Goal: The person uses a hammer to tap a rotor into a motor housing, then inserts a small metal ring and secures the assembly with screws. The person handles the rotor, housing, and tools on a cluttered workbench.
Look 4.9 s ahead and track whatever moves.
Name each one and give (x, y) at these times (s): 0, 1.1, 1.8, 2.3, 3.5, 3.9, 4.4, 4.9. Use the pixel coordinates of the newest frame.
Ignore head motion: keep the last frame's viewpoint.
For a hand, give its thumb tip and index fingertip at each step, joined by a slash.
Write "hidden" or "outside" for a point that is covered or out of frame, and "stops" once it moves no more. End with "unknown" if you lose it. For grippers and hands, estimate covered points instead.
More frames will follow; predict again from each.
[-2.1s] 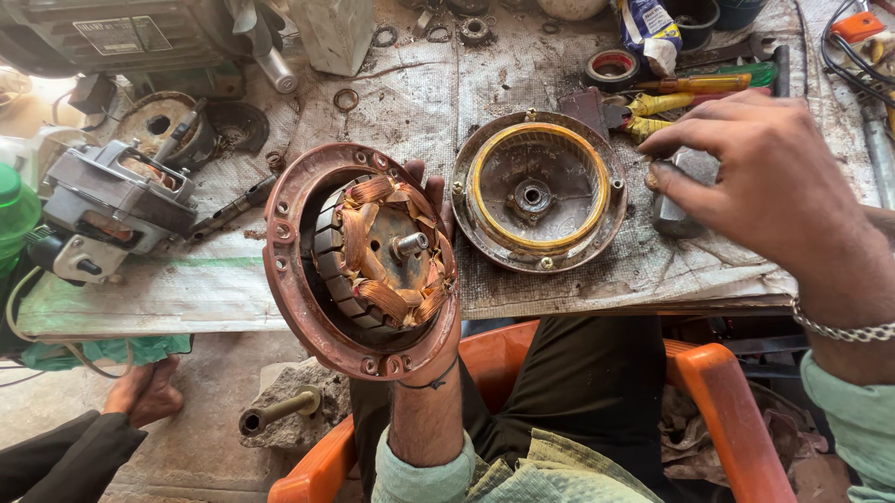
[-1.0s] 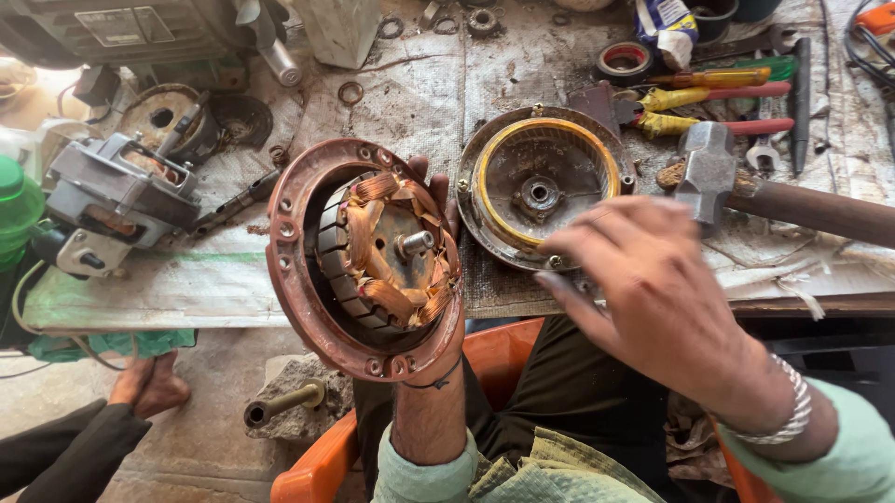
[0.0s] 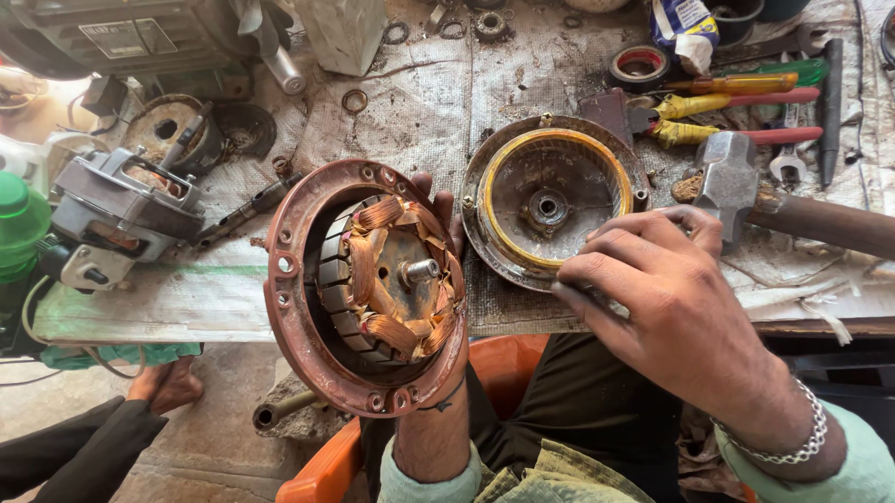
brown motor housing with copper-wound stator and shaft: (366, 286) (367, 285) (375, 284) (394, 254) (400, 206) (411, 188) (394, 178) (394, 178)
left hand: (332, 254)/(374, 187) (326, 196)/(369, 138) (330, 222)/(371, 163) (337, 274)/(377, 218) (314, 223)/(353, 177) (322, 210)/(382, 160) (379, 121)/(328, 55) (316, 52)/(380, 12)
right hand: (568, 303)/(569, 276) (479, 213)/(486, 185) (477, 242)/(474, 209) (518, 289)/(528, 261) (601, 277)/(628, 262) (606, 267)/(626, 248) (609, 269)/(617, 240) (607, 271)/(620, 243)

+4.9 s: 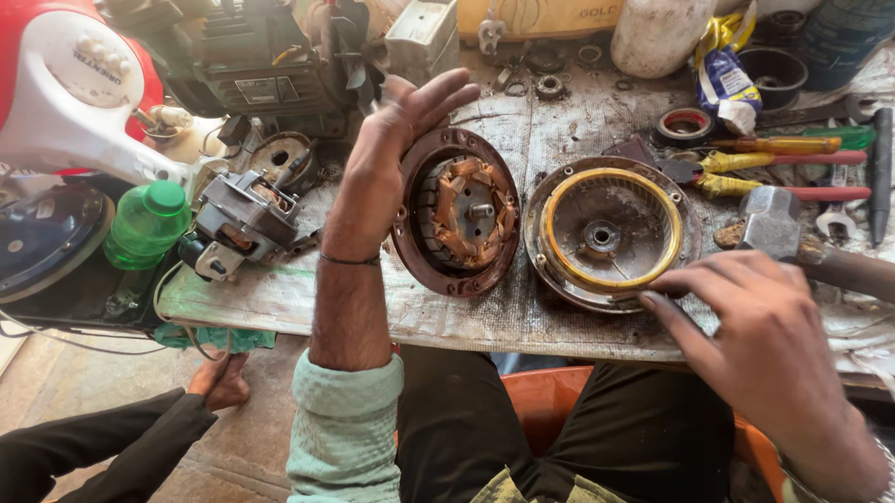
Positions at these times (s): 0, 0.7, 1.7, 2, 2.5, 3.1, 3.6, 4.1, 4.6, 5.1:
brown motor housing with copper-wound stator and shaft: (456, 211) (458, 225) (449, 229) (448, 226) (451, 226) (452, 229) stops
left hand: (406, 104)/(457, 73) (427, 187)/(485, 134) (400, 197)/(459, 138) (404, 194)/(465, 135) (410, 190)/(471, 136) (415, 193)/(471, 139) (421, 195)/(477, 140) stops
right hand: (650, 313)/(664, 286) (685, 306)/(681, 271) (713, 258)/(719, 212) (705, 266)/(708, 232) (575, 300)/(569, 259) (549, 295)/(541, 258) (552, 293)/(549, 258) (564, 307)/(533, 273) (585, 264)/(547, 245) (758, 216)/(741, 192)

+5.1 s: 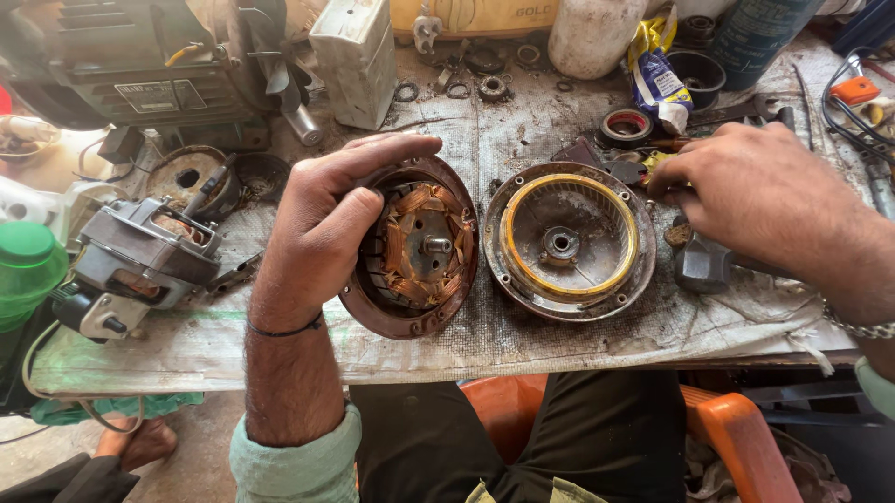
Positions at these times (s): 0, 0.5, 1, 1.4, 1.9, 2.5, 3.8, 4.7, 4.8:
brown motor housing with copper-wound stator and shaft: (411, 246) (413, 245) (415, 242) (415, 241) (413, 241) (414, 238) (401, 243) (514, 237) (492, 236)
round motor cover with yellow rotor ring: (569, 240) (569, 240) (569, 240) (577, 249) (588, 267) (624, 255) (573, 303) (608, 286) (594, 281)
left hand: (370, 206)/(428, 145) (370, 204)/(428, 146) (374, 202)/(430, 144) (374, 199)/(432, 145) (372, 195)/(429, 143) (342, 160)/(332, 130) (409, 255)/(332, 194) (537, 267)/(521, 202) (512, 260)/(484, 199)
right hand: (685, 207)/(668, 184) (658, 206)/(666, 183) (612, 219)/(628, 164) (615, 243)/(650, 188) (624, 315)/(656, 218) (655, 303)/(648, 257) (611, 413)/(606, 304) (646, 381)/(653, 306) (643, 378)/(640, 302)

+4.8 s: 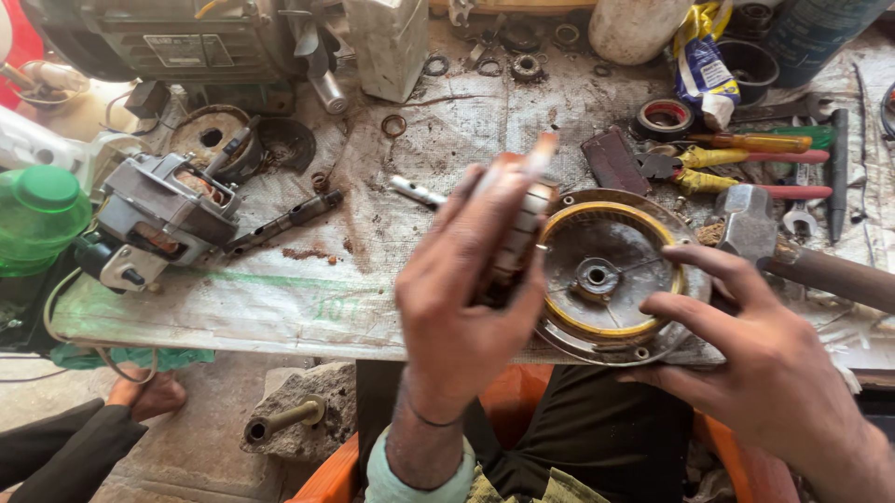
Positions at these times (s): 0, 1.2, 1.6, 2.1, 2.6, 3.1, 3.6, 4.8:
brown motor housing with copper-wound stator and shaft: (512, 221) (448, 258) (445, 255) (459, 243) (476, 242) stops
small metal coil spring: (319, 182) (333, 186) (391, 199) (483, 219) (606, 247) (541, 251) (520, 250) (516, 252)
left hand: (531, 247)/(510, 181) (461, 289)/(372, 252) (456, 283)/(368, 250) (479, 272)/(393, 226) (500, 278)/(426, 222) stops
right hand: (651, 379)/(656, 302) (352, 206)/(324, 188) (340, 180)/(326, 169) (633, 232)/(622, 210) (602, 267)/(607, 242) (538, 268)/(542, 232) (524, 275)/(532, 231) (649, 250)/(662, 247)

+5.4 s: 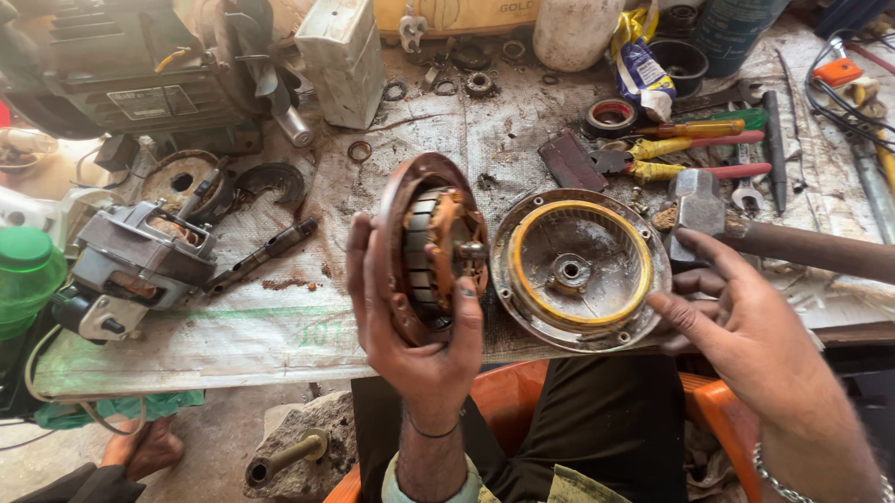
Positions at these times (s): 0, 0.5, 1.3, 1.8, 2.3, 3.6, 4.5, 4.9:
brown motor housing with copper-wound stator and shaft: (431, 250) (412, 246) (421, 243) (435, 234) (487, 204) (541, 237) (537, 250) (530, 253)
round motor cover with yellow rotor ring: (580, 270) (567, 263) (594, 231) (745, 214) (623, 208) (618, 224) (609, 230) (601, 233)
small metal coil spring: (468, 253) (447, 240) (453, 233) (470, 232) (537, 205) hidden hidden hidden
left hand: (454, 283)/(372, 231) (427, 278)/(372, 240) (433, 302)/(369, 225) (431, 285)/(404, 202) (525, 289)/(453, 189) (526, 326)/(496, 230) (558, 322)/(475, 223) (552, 328)/(474, 233)
right hand: (657, 301)/(678, 239) (641, 318)/(641, 258) (670, 265)/(641, 243) (830, 255)/(728, 150) (611, 308)/(646, 195) (618, 335)/(612, 226) (628, 330)/(598, 249) (623, 329)/(594, 258)

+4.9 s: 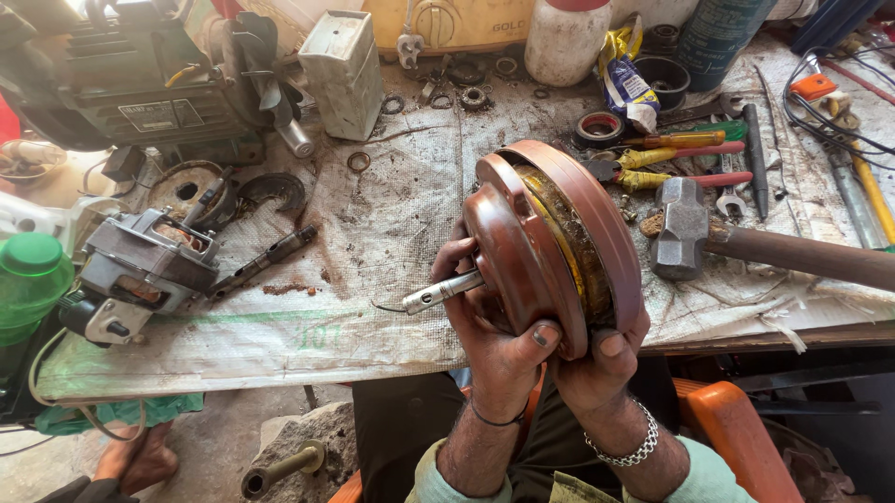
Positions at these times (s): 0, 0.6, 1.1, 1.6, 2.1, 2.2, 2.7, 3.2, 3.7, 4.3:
brown motor housing with copper-wound stator and shaft: (523, 258) (513, 260) (528, 261) (535, 256) (549, 247) (549, 243) (551, 245) (545, 234) (533, 231) (504, 239)
round motor cover with yellow rotor ring: (590, 238) (591, 234) (586, 237) (590, 233) (575, 211) (573, 210) (573, 213) (566, 207) (553, 205) (529, 241)
left hand: (545, 330)/(469, 240) (535, 331)/(457, 246) (554, 340)/(462, 247) (583, 320)/(477, 252) (631, 323)/(498, 224) (627, 313)/(512, 215) (645, 338)/(534, 212) (629, 323)/(530, 185) (608, 301)/(511, 176) (550, 293)/(482, 169)
right hand: (615, 333)/(587, 265) (619, 332)/(592, 246) (622, 356)/(589, 252) (659, 331)/(589, 260) (671, 282)/(621, 252) (674, 277)/(618, 238) (676, 257)/(605, 215) (666, 252)/(605, 215) (653, 242)/(578, 211) (590, 231)/(548, 219)

